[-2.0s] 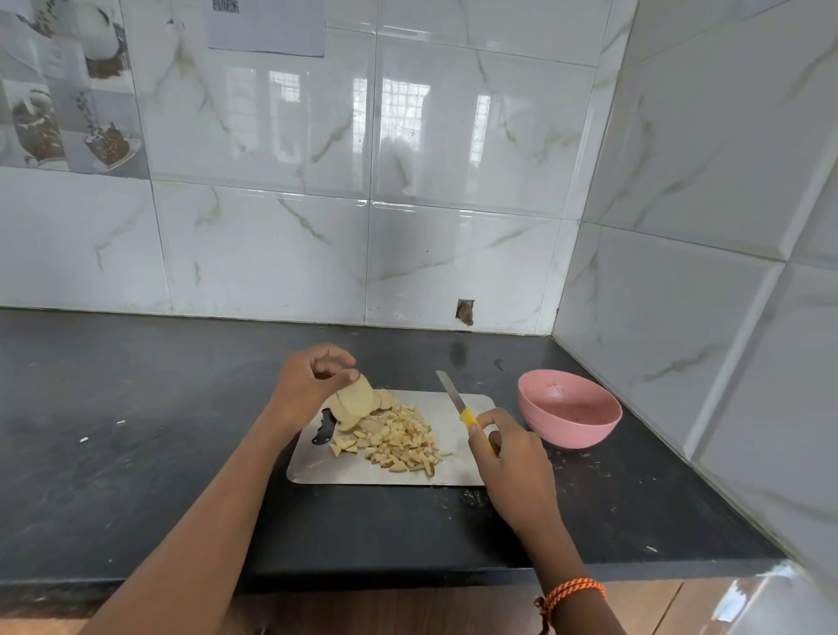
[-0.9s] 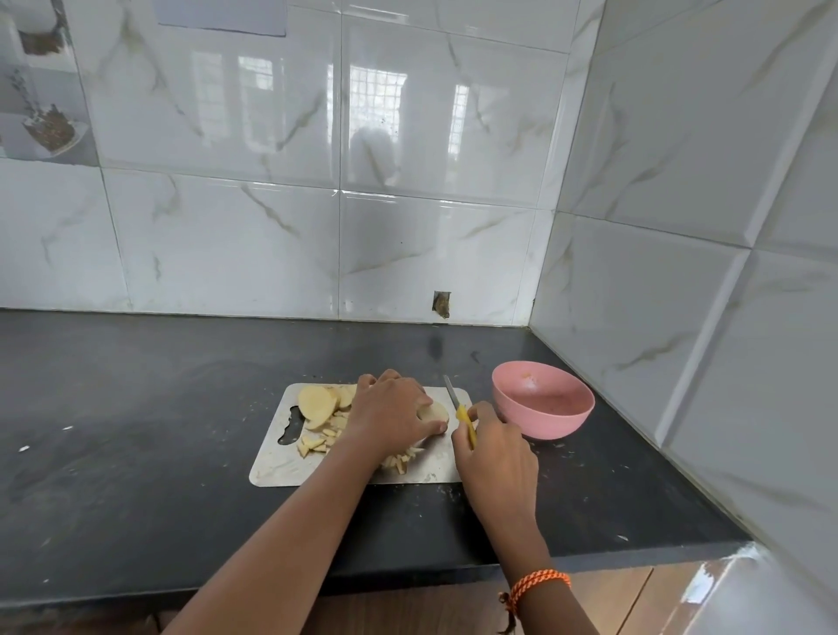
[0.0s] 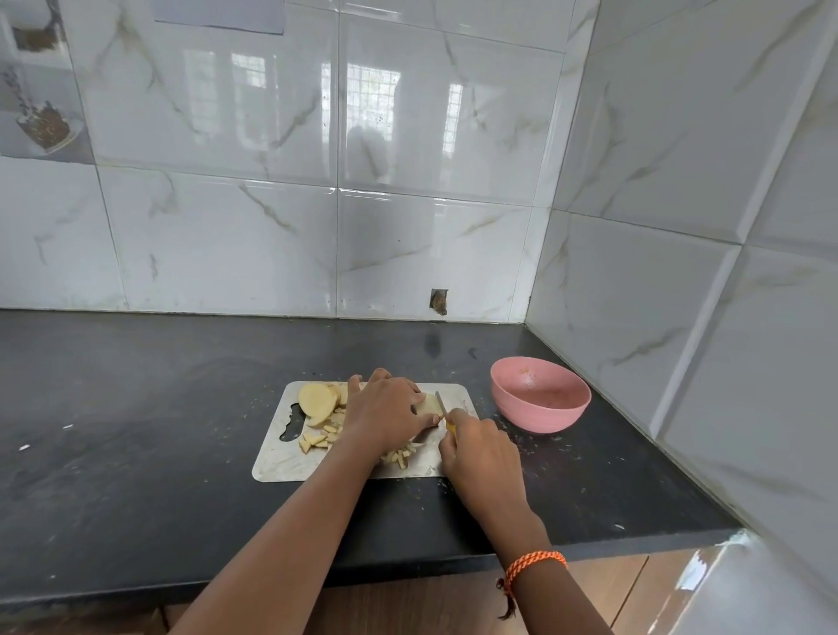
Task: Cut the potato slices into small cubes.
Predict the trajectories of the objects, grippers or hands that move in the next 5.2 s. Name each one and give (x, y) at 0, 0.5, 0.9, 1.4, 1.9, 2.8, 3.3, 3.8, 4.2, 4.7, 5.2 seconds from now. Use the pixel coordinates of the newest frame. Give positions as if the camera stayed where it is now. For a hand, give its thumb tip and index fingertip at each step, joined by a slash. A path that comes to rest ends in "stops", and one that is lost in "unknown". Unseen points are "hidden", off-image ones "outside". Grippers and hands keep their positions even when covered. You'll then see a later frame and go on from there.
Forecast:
yellow-handled knife: (448, 422) (460, 428) (449, 422) (459, 447) (443, 413) (452, 447) (440, 413) (434, 409) (452, 444) (440, 408) (430, 410)
left hand: (440, 412)/(422, 396) (436, 408)/(415, 394) (435, 408)/(414, 396) (429, 405)/(407, 403) (433, 407)/(411, 398) (434, 407)/(409, 405) (429, 407)/(410, 399) (429, 409)/(412, 391) (425, 407)/(410, 401) (423, 405)/(410, 391) (422, 405)/(411, 398)
right hand: (450, 429)/(448, 427) (461, 435)/(456, 416) (450, 427)/(448, 422) (454, 454)/(454, 445) (445, 417)/(444, 416) (451, 455)/(449, 450) (443, 420)/(440, 416) (439, 419)/(436, 413) (454, 450)/(449, 437) (443, 417)/(437, 402) (435, 418)/(432, 413)

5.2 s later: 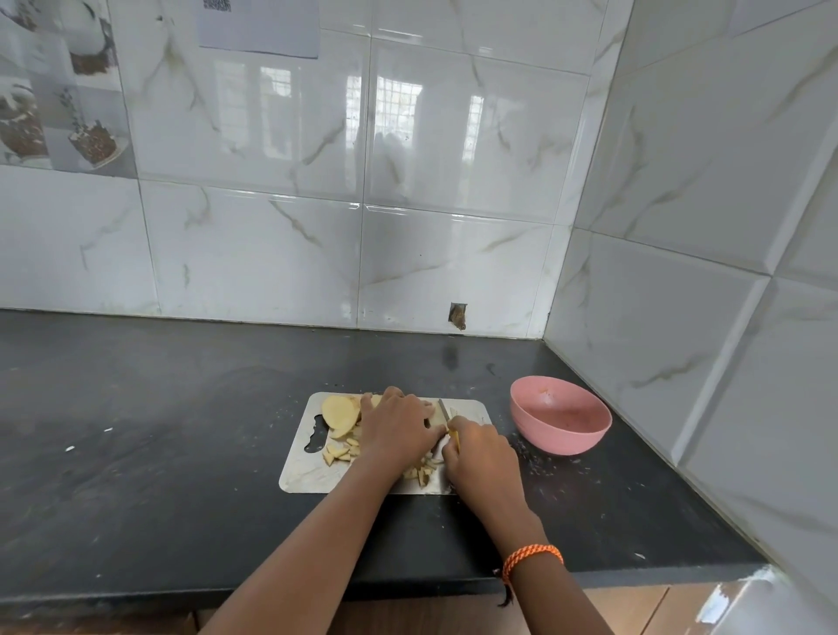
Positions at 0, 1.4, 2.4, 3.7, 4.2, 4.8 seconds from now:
yellow-handled knife: (450, 428) (444, 425) (451, 424) (452, 436) (437, 423) (464, 449)
left hand: (442, 421)/(430, 413) (438, 420)/(429, 409) (432, 418)/(424, 420) stops
right hand: (455, 436)/(452, 431) (452, 433)/(448, 430) (453, 430)/(446, 417) (456, 443)/(449, 425) (444, 430)/(438, 432) (466, 460)/(461, 433)

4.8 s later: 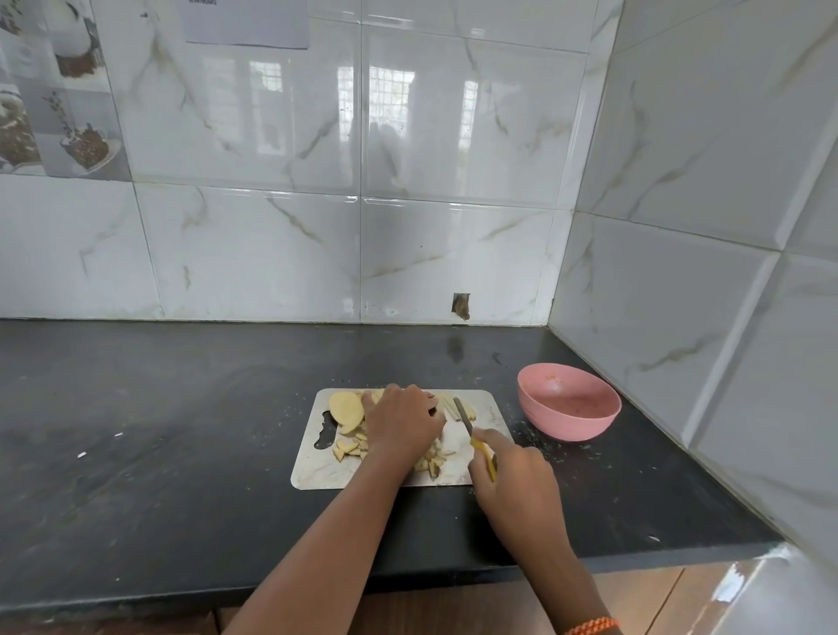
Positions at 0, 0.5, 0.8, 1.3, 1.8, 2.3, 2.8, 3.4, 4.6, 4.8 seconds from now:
yellow-handled knife: (474, 440) (449, 417) (450, 426) (478, 438) (497, 416) (499, 416) (477, 420) (473, 424) (467, 421) (477, 443)
left hand: (434, 406)/(432, 418) (433, 406)/(430, 415) (430, 407)/(425, 422) (427, 406)/(427, 419) (442, 399)/(456, 390) (455, 403)/(462, 395) (451, 403)/(450, 405) (450, 404)/(447, 406) (444, 398)/(430, 412) (446, 402)/(431, 415)
right hand: (476, 451)/(470, 424) (453, 423)/(447, 415) (453, 430)/(448, 427) (480, 450)/(473, 425) (502, 422)/(494, 416) (503, 419)/(495, 408) (484, 424)/(476, 416) (483, 440)/(474, 431) (472, 429)/(465, 422) (480, 450)/(476, 447)

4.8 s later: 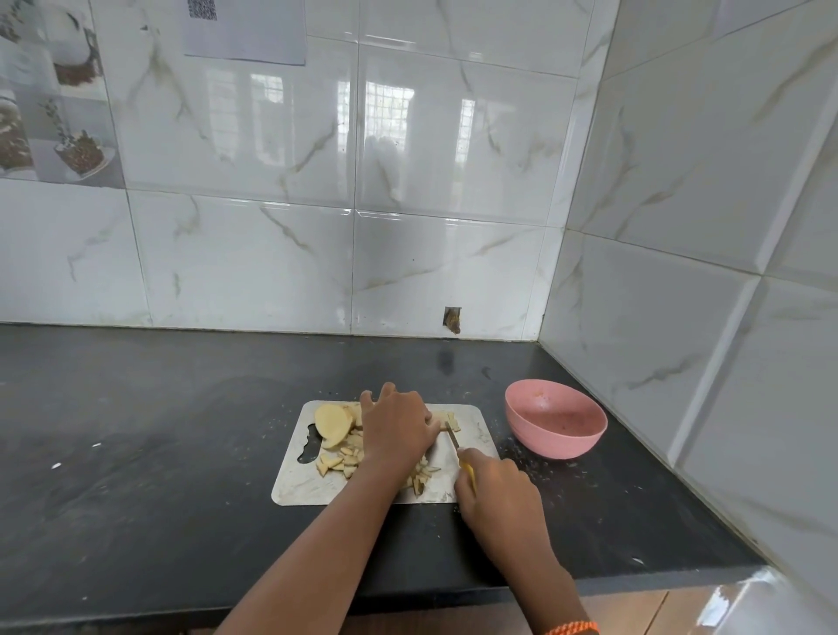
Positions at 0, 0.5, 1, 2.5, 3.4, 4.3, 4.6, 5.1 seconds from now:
yellow-handled knife: (462, 460) (456, 432) (446, 437) (442, 446) (440, 438) (450, 438) (435, 435) (443, 455)
left hand: (433, 417)/(418, 430) (430, 416)/(422, 416) (424, 418)/(417, 433) (417, 419)/(405, 438) (413, 417)/(406, 432) (403, 412)/(405, 424) (394, 417)/(399, 430) (400, 419)/(399, 433)
right hand: (465, 467)/(462, 464) (459, 440)/(453, 428) (453, 443)/(447, 436) (453, 458)/(445, 454) (441, 441)/(436, 432) (451, 447)/(444, 422) (437, 439)/(431, 421) (442, 462)/(437, 450)

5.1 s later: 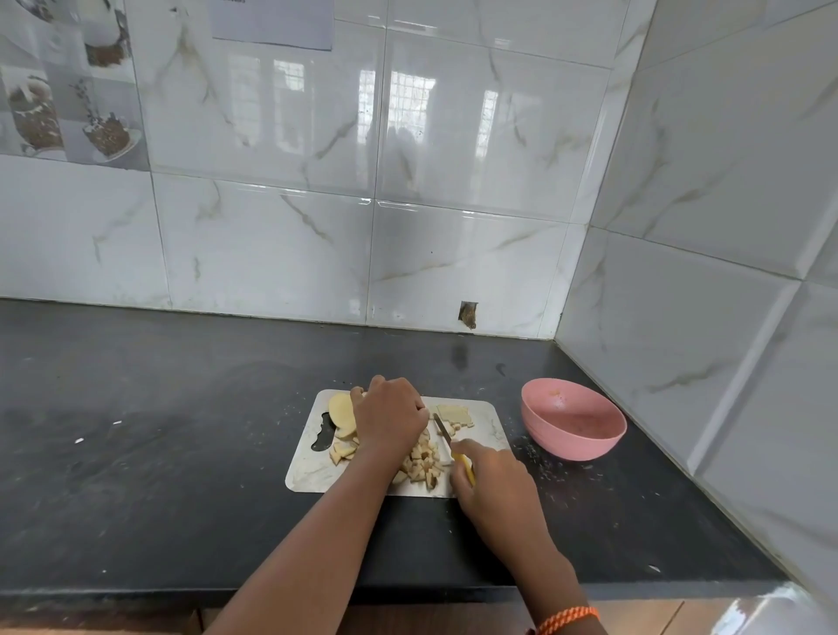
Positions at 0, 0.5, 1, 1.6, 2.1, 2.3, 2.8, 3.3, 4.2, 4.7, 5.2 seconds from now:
yellow-handled knife: (457, 450) (491, 431) (479, 438) (438, 449) (451, 430) (455, 430) (453, 432) (454, 432) (488, 414) (479, 421) (476, 430)
thin potato slice: (452, 416) (450, 415) (438, 430) hidden hidden hidden hidden hidden hidden hidden hidden
left hand: (414, 412)/(413, 426) (416, 403)/(433, 394) (404, 402)/(431, 413) (394, 396)/(397, 411) (418, 398)/(417, 402) (367, 388)/(369, 393) (361, 416)/(342, 391) (370, 422)/(352, 410) (460, 407)/(461, 412) (453, 407)/(449, 408) (450, 409)/(448, 413)
right hand: (457, 457)/(451, 445) (493, 435)/(489, 422) (484, 443)/(479, 425) (442, 454)/(432, 434) (456, 435)/(450, 412) (459, 436)/(453, 414) (459, 436)/(454, 417) (459, 434)/(455, 417) (492, 419)/(486, 406) (484, 425)/(483, 411) (482, 433)/(477, 421)

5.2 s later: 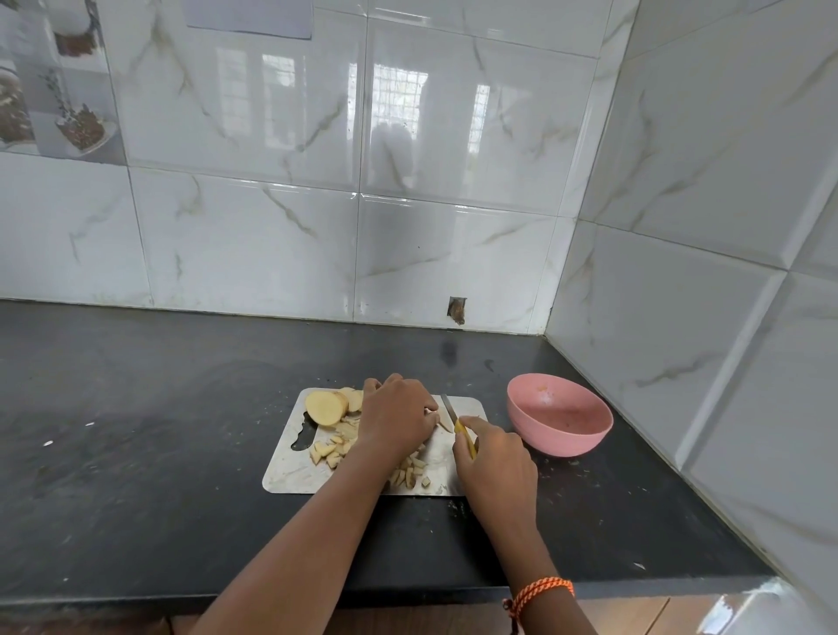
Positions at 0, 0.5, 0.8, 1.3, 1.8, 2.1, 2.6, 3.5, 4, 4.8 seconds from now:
yellow-handled knife: (460, 427) (453, 441) (464, 459) (486, 437) (478, 434) (479, 436) (476, 433) (466, 447) (461, 433) (458, 458)
left hand: (435, 406)/(433, 410) (429, 408)/(417, 426) (438, 411)/(423, 418) (423, 401)/(427, 410) (438, 411)/(425, 418) (421, 408)/(426, 414) (426, 402)/(429, 412) (431, 408)/(435, 417) (425, 407)/(426, 414) (418, 407)/(419, 418)
right hand: (465, 429)/(460, 418) (452, 441)/(451, 440) (463, 464)/(461, 454) (487, 447)/(483, 427) (481, 436)/(477, 425) (481, 436)/(480, 424) (478, 434)/(476, 421) (466, 452)/(463, 444) (464, 439)/(460, 431) (458, 460)/(453, 450)

